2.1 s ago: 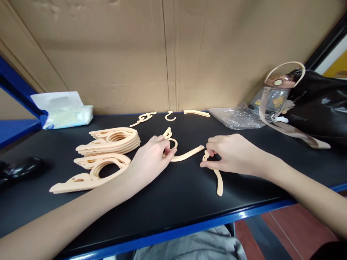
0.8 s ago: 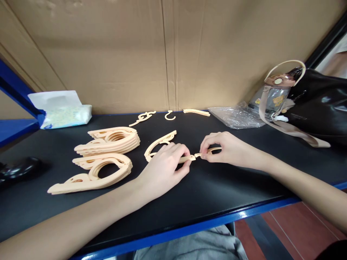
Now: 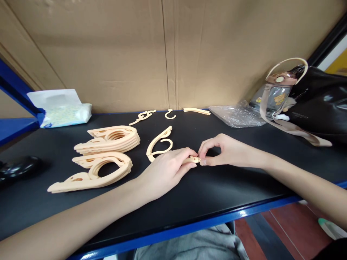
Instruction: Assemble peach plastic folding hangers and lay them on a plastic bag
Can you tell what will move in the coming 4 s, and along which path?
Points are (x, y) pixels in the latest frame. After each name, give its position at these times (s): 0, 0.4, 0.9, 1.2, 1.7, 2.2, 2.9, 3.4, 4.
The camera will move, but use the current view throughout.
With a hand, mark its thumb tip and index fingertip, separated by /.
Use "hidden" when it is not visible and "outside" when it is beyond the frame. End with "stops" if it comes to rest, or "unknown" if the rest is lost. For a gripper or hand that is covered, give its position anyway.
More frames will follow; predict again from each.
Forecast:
peach folding hanger: (160, 148) (158, 149) (157, 149) (157, 149) (158, 150) (182, 152) (191, 156) (190, 159) (186, 160)
peach notched hanger end piece: (202, 160) (202, 158) (202, 160) (205, 160) (208, 159) (211, 148) (201, 151) (197, 152) (195, 148)
left hand: (194, 163)/(197, 161) (194, 162)/(198, 159) (193, 162)/(196, 164) (193, 160)/(195, 164) (194, 164)/(193, 163) (179, 149)/(183, 146) (180, 160)/(196, 151) (197, 174)/(186, 142) (188, 172)/(186, 144)
right hand: (201, 163)/(201, 164) (204, 163)/(205, 165) (204, 167)/(205, 167) (204, 166)/(205, 168) (209, 164)/(208, 166) (217, 146)/(217, 155) (203, 144)/(198, 139) (198, 174)/(187, 147) (205, 171)/(196, 137)

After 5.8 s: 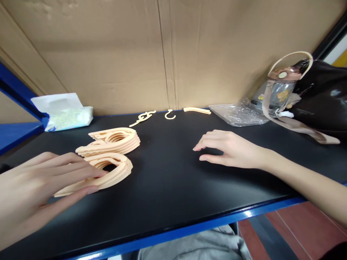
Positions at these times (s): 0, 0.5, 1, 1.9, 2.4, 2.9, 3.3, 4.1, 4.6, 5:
peach hanger hook: (170, 116) (170, 116) (170, 116) (170, 116) (167, 120) (172, 132) (172, 132) (172, 132) (180, 152) (178, 148)
peach curved hanger arm: (197, 109) (197, 109) (197, 109) (197, 109) (197, 109) (190, 108) (179, 132) (192, 132) (188, 132) (187, 132)
peach curved hanger arm: (197, 111) (197, 111) (197, 111) (197, 111) (197, 111) (190, 110) (180, 136) (193, 135) (189, 135) (189, 135)
peach notched hanger end piece: (139, 121) (139, 121) (139, 121) (195, 153) (180, 151) (180, 154) (191, 160) (193, 156) (199, 174) (199, 174)
peach notched hanger end piece: (147, 114) (147, 114) (147, 114) (147, 114) (163, 126) (154, 139) (168, 142) (190, 144) stops
right hand: (202, 159)/(196, 153) (202, 159)/(196, 155) (156, 134)/(150, 127) (183, 121)/(175, 118) (170, 132)/(166, 131) (196, 112)/(192, 110) (186, 137)/(178, 137) (198, 136)/(194, 134) (195, 147)/(190, 143) (196, 142)/(195, 145)

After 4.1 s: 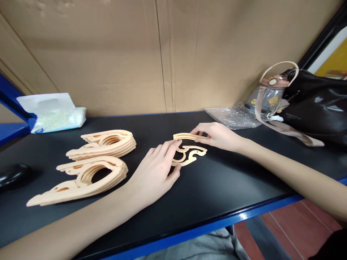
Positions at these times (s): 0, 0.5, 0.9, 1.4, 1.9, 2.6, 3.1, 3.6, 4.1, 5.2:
peach hanger hook: (181, 156) (177, 155) (176, 151) (182, 148) (199, 127) (195, 140) (188, 129) (199, 127) (196, 131) (195, 128)
peach curved hanger arm: (189, 135) (186, 135) (185, 135) (183, 135) (183, 135) (183, 135) (183, 135) (183, 135) (187, 139) (178, 141)
peach curved hanger arm: (190, 138) (187, 138) (186, 138) (205, 152) stops
peach notched hanger end piece: (190, 159) (197, 177) stops
peach notched hanger end piece: (190, 148) (190, 148) (190, 148) (190, 148) (197, 165) (198, 168) stops
left hand: (176, 163)/(182, 144) (168, 160)/(184, 151) (163, 149)/(179, 140) (177, 149)/(181, 145) (187, 169)/(192, 165) (185, 156)/(183, 160) (187, 153)/(183, 163) (186, 159)/(181, 147) (180, 149)/(179, 136) (174, 143)/(177, 151)
right hand: (195, 139)/(191, 137) (192, 150)/(187, 146) (193, 145)/(192, 147) (184, 146)/(186, 152) (198, 118)/(205, 132) (191, 127)/(200, 150) (186, 137)/(185, 145) (197, 139)/(207, 135) (196, 146)/(206, 139) (197, 136)/(201, 136)

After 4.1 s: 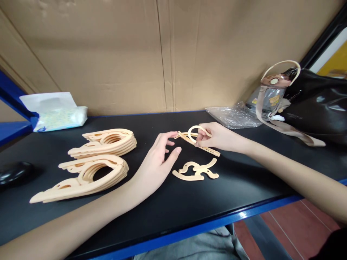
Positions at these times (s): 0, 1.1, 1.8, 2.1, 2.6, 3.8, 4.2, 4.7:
peach hanger hook: (196, 130) (195, 128) (196, 130) (191, 133) (191, 133) (191, 136) (188, 135) (193, 136)
peach curved hanger arm: (187, 138) (177, 140) (177, 153) (179, 157) (182, 157) (181, 157) (180, 155) (182, 157)
left hand: (179, 148)/(179, 135) (173, 142)/(177, 150) (178, 155)/(179, 154) (180, 160)/(180, 162) (184, 161)/(184, 160) (185, 159)/(189, 147) (183, 158)/(188, 152) (185, 159)/(189, 154)
right hand: (196, 145)/(206, 138) (197, 136)/(201, 136) (200, 129)/(205, 137) (191, 134)/(189, 143) (190, 136)/(192, 139) (188, 139)/(186, 124) (188, 149)/(184, 145) (193, 160)/(189, 149)

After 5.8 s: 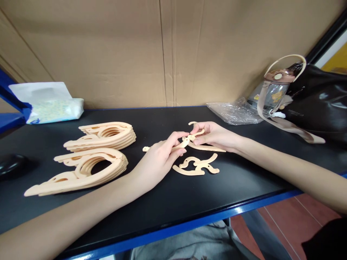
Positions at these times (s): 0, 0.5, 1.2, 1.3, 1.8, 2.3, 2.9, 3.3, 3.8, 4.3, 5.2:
peach hanger hook: (198, 130) (195, 146) (199, 131) (200, 131) (199, 132) (199, 132) (198, 131) (200, 130) (199, 129) (198, 129) (190, 124)
peach curved hanger arm: (179, 147) (176, 139) (180, 145) (180, 145) (179, 145) (180, 145) (180, 147) (180, 146) (179, 146) (179, 148) (176, 162)
left hand: (183, 150)/(189, 137) (181, 143)/(187, 136) (185, 148)/(192, 135) (185, 146)/(192, 137) (185, 147)/(188, 139) (185, 148)/(190, 142) (185, 149)/(191, 143) (186, 149)/(191, 142) (184, 150)/(190, 142) (182, 150)/(188, 145) (190, 153)/(191, 143)
right hand: (193, 144)/(192, 136) (194, 167)/(190, 154) (194, 145)/(195, 138) (193, 148)/(194, 140) (195, 145)/(195, 139) (194, 146)/(193, 140) (193, 149)/(194, 144) (192, 148)/(193, 149) (193, 144)/(195, 151) (192, 145)/(203, 153) (189, 141)/(189, 140)

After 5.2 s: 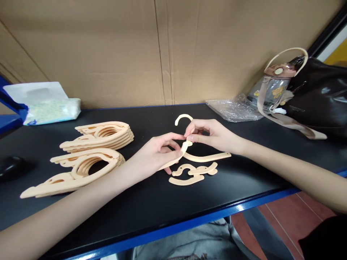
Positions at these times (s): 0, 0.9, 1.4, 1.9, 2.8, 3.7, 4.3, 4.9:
peach hanger hook: (188, 122) (173, 129) (176, 129) (180, 130) (182, 116) (200, 121) stops
peach curved hanger arm: (173, 161) (156, 171) (157, 171) (160, 172) (177, 143) (195, 144) stops
peach curved hanger arm: (206, 158) (201, 145) (197, 147) (197, 148) (197, 135) (218, 132) (225, 131) (225, 131)
peach notched hanger end piece: (195, 170) (195, 170) (195, 170) (195, 170) (195, 170) (195, 170) (193, 167) (184, 141)
left hand: (187, 152)/(189, 142) (181, 141)/(179, 148) (182, 144)/(183, 149) (183, 149)/(187, 147) (180, 143)/(182, 137) (174, 155)/(187, 151) (178, 168)/(180, 170) (180, 143)/(184, 140)
right hand: (187, 139)/(187, 138) (193, 148)/(197, 147) (190, 154)/(196, 152) (192, 158)/(196, 155) (189, 135)/(191, 132) (206, 131)/(221, 132) (205, 172)/(207, 166) (193, 148)/(191, 152)

